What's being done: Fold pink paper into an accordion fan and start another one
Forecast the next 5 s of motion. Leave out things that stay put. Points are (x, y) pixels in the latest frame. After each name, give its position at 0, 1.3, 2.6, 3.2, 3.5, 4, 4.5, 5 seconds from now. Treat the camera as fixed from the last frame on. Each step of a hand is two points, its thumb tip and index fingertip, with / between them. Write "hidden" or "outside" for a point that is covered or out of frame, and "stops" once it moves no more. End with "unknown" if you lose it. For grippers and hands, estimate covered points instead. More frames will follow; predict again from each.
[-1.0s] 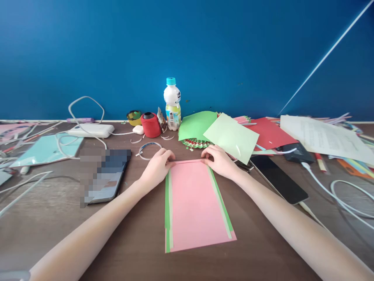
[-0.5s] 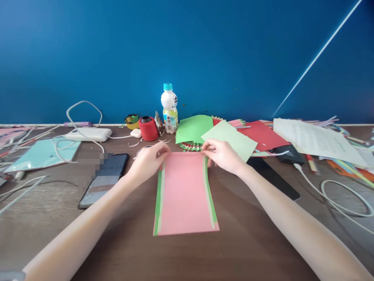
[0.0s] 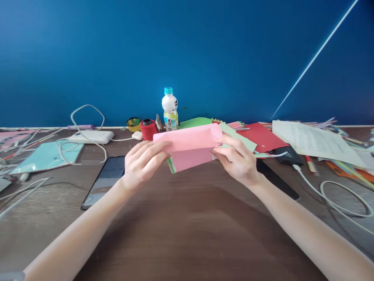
left hand: (165, 154)/(166, 154) (175, 170)/(174, 175) (180, 171)/(180, 172) (176, 172)/(190, 175) (175, 171)/(190, 176) (173, 172)/(190, 176) (173, 172)/(190, 176) (170, 173)/(182, 177)
right hand: (216, 151)/(212, 151) (204, 170)/(198, 167) (197, 170)/(203, 173) (196, 172)/(203, 173) (196, 172)/(203, 173) (196, 173)/(202, 170) (200, 173)/(207, 168) (205, 172)/(209, 168)

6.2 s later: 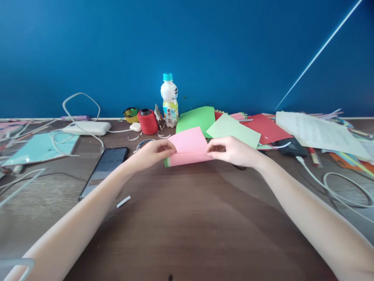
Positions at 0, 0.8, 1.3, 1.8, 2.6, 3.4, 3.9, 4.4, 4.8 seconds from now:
pink paper sheet with green edge strips: (188, 148) (198, 203) (197, 208) (197, 208) (199, 205) (196, 205) stops
left hand: (176, 154)/(176, 155) (172, 161)/(175, 164) (180, 164)/(182, 166) (178, 165)/(183, 167) (170, 164)/(185, 164) (171, 166)/(188, 165) (174, 168)/(185, 168) (175, 166)/(179, 169) (177, 170)/(180, 166)
right hand: (208, 156)/(208, 157) (206, 159)/(205, 163) (197, 163)/(197, 166) (202, 162)/(197, 167) (210, 160)/(204, 166) (210, 160)/(194, 165) (206, 163)/(195, 167) (209, 162)/(204, 169) (205, 168)/(205, 164)

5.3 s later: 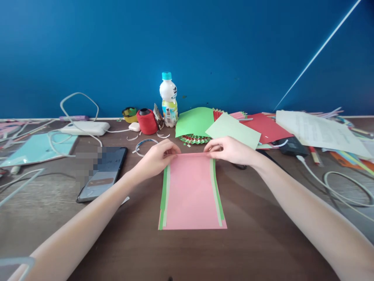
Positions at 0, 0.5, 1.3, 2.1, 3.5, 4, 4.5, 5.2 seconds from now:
pink paper sheet with green edge strips: (191, 191) (195, 168) (196, 171) (201, 183) (201, 192) (199, 183) (197, 188) (192, 188)
left hand: (173, 155)/(180, 155) (170, 145)/(173, 147) (180, 152)/(181, 149) (187, 157)/(192, 153) (189, 167)/(200, 152) (186, 153)/(189, 155) (188, 156)/(191, 158) (186, 153)/(189, 159)
right hand: (208, 155)/(206, 155) (211, 139)/(207, 140) (206, 147)/(200, 144) (201, 157)/(192, 156) (201, 158)/(197, 166) (207, 152)/(197, 153) (209, 153)/(201, 159) (213, 151)/(211, 160)

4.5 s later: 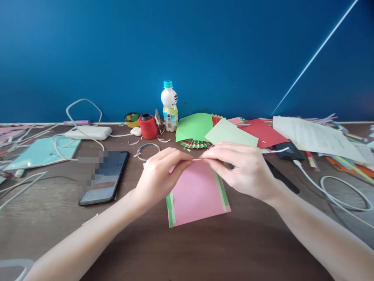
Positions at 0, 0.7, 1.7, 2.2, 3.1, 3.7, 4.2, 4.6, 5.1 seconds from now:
pink paper sheet with green edge strips: (196, 191) (192, 191) (202, 124) (189, 147) (190, 157) stops
left hand: (189, 160)/(191, 162) (186, 158)/(189, 164) (162, 146)/(170, 144) (184, 168)/(178, 170) (183, 177)/(180, 179) (183, 179)/(183, 179) (183, 180)/(183, 180) (184, 180)/(187, 179) (185, 181)/(193, 182)
right hand: (208, 158)/(201, 163) (212, 156)/(209, 164) (222, 141)/(218, 141) (210, 160)/(213, 165) (206, 177)/(209, 177) (207, 180)/(210, 178) (206, 180)/(205, 176) (207, 180)/(198, 178) (209, 180)/(200, 180)

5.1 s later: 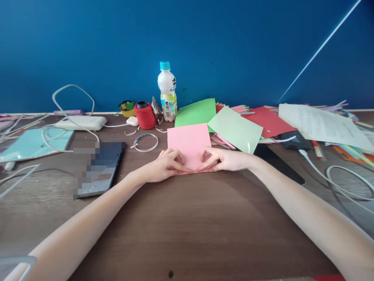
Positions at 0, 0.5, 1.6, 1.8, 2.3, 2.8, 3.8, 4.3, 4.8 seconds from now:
pink paper sheet with green edge strips: (189, 148) (189, 148) (189, 148) (190, 149) (191, 162) (195, 197) (196, 203) stops
left hand: (184, 172)/(193, 173) (182, 172)/(193, 176) (178, 173)/(178, 173) (177, 172)/(177, 174) (179, 149)/(177, 153) (179, 158)/(178, 160) (166, 163)/(173, 165) (166, 164)/(182, 164) (173, 165)/(188, 166)
right hand: (210, 171)/(200, 171) (213, 169)/(202, 175) (211, 171)/(210, 170) (208, 174)/(209, 171) (211, 152)/(208, 155) (207, 158)/(206, 159) (211, 160)/(209, 167) (218, 161)/(207, 167) (213, 161)/(193, 165)

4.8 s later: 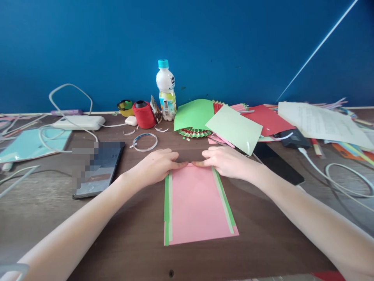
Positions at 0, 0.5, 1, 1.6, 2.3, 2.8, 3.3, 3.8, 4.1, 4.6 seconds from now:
pink paper sheet with green edge strips: (196, 202) (197, 202) (194, 204) (188, 202) (193, 178) (181, 130) (187, 147) stops
left hand: (173, 164)/(188, 165) (169, 173)/(179, 169) (180, 165)/(182, 166) (178, 165)/(181, 167) (172, 147)/(174, 151) (172, 156)/(173, 156) (180, 167)/(174, 169) (177, 161)/(175, 164) stops
right hand: (212, 160)/(192, 164) (207, 167)/(196, 164) (207, 165)/(206, 165) (203, 167)/(202, 169) (204, 142)/(202, 147) (209, 144)/(206, 149) (200, 164)/(209, 163) stops

